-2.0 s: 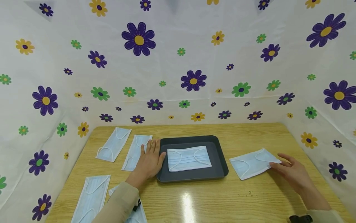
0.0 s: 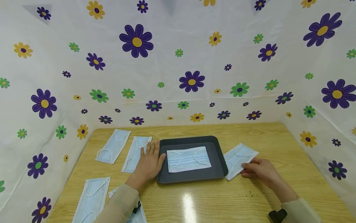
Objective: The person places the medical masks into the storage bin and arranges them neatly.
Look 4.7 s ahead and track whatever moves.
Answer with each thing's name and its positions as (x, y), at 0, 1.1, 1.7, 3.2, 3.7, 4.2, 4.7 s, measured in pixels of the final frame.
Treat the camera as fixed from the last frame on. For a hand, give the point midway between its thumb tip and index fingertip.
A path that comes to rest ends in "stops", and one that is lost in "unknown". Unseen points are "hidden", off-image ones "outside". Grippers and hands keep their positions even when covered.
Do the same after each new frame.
light blue medical mask: (239, 160) (248, 156) (233, 153) (198, 156) (191, 159) stops
right hand: (240, 164) (252, 146) (234, 141) (193, 145) (185, 147) (185, 145) (183, 144)

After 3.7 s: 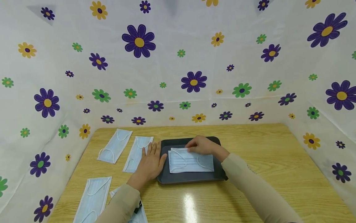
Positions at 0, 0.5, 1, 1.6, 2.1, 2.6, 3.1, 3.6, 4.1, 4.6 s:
right hand: (187, 148) (186, 145) (185, 145) (186, 146) (186, 147) (187, 144) (202, 134) (215, 141) unknown

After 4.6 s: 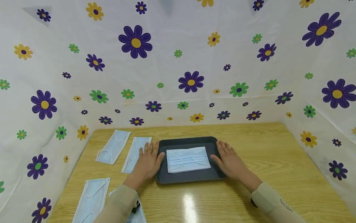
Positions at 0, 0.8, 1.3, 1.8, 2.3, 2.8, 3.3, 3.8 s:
light blue medical mask: (135, 155) (138, 155) (138, 156) (138, 156) (142, 161) (139, 168) (140, 170) (137, 164)
left hand: (162, 146) (144, 140) (147, 139) (147, 140) (142, 143) (140, 149) (141, 150) (136, 146)

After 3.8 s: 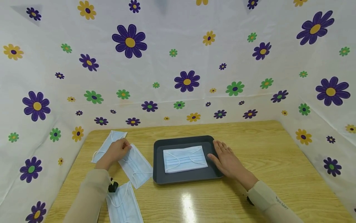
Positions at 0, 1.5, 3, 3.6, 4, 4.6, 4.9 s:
light blue medical mask: (134, 165) (125, 155) (160, 148) (174, 149) (180, 153) (184, 155) (184, 157)
left hand: (132, 147) (113, 146) (147, 140) (162, 142) (169, 144) (173, 148) (171, 147)

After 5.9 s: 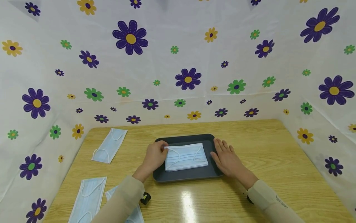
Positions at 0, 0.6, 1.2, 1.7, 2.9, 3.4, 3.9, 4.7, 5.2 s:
left hand: (169, 146) (169, 147) (168, 144) (164, 141) (114, 154) (95, 166) (83, 180) (86, 188) (85, 187)

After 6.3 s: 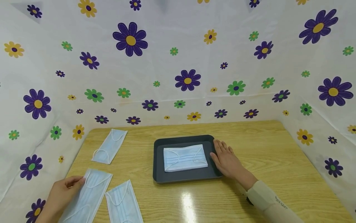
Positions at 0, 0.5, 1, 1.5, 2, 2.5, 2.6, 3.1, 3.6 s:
light blue medical mask: (87, 197) (94, 184) (109, 172) (125, 158) (140, 147) (153, 143) (157, 142) (175, 141) (179, 153)
left hand: (88, 175) (95, 163) (107, 155) (119, 146) (132, 140) (148, 136) (151, 136) (169, 138) (171, 150)

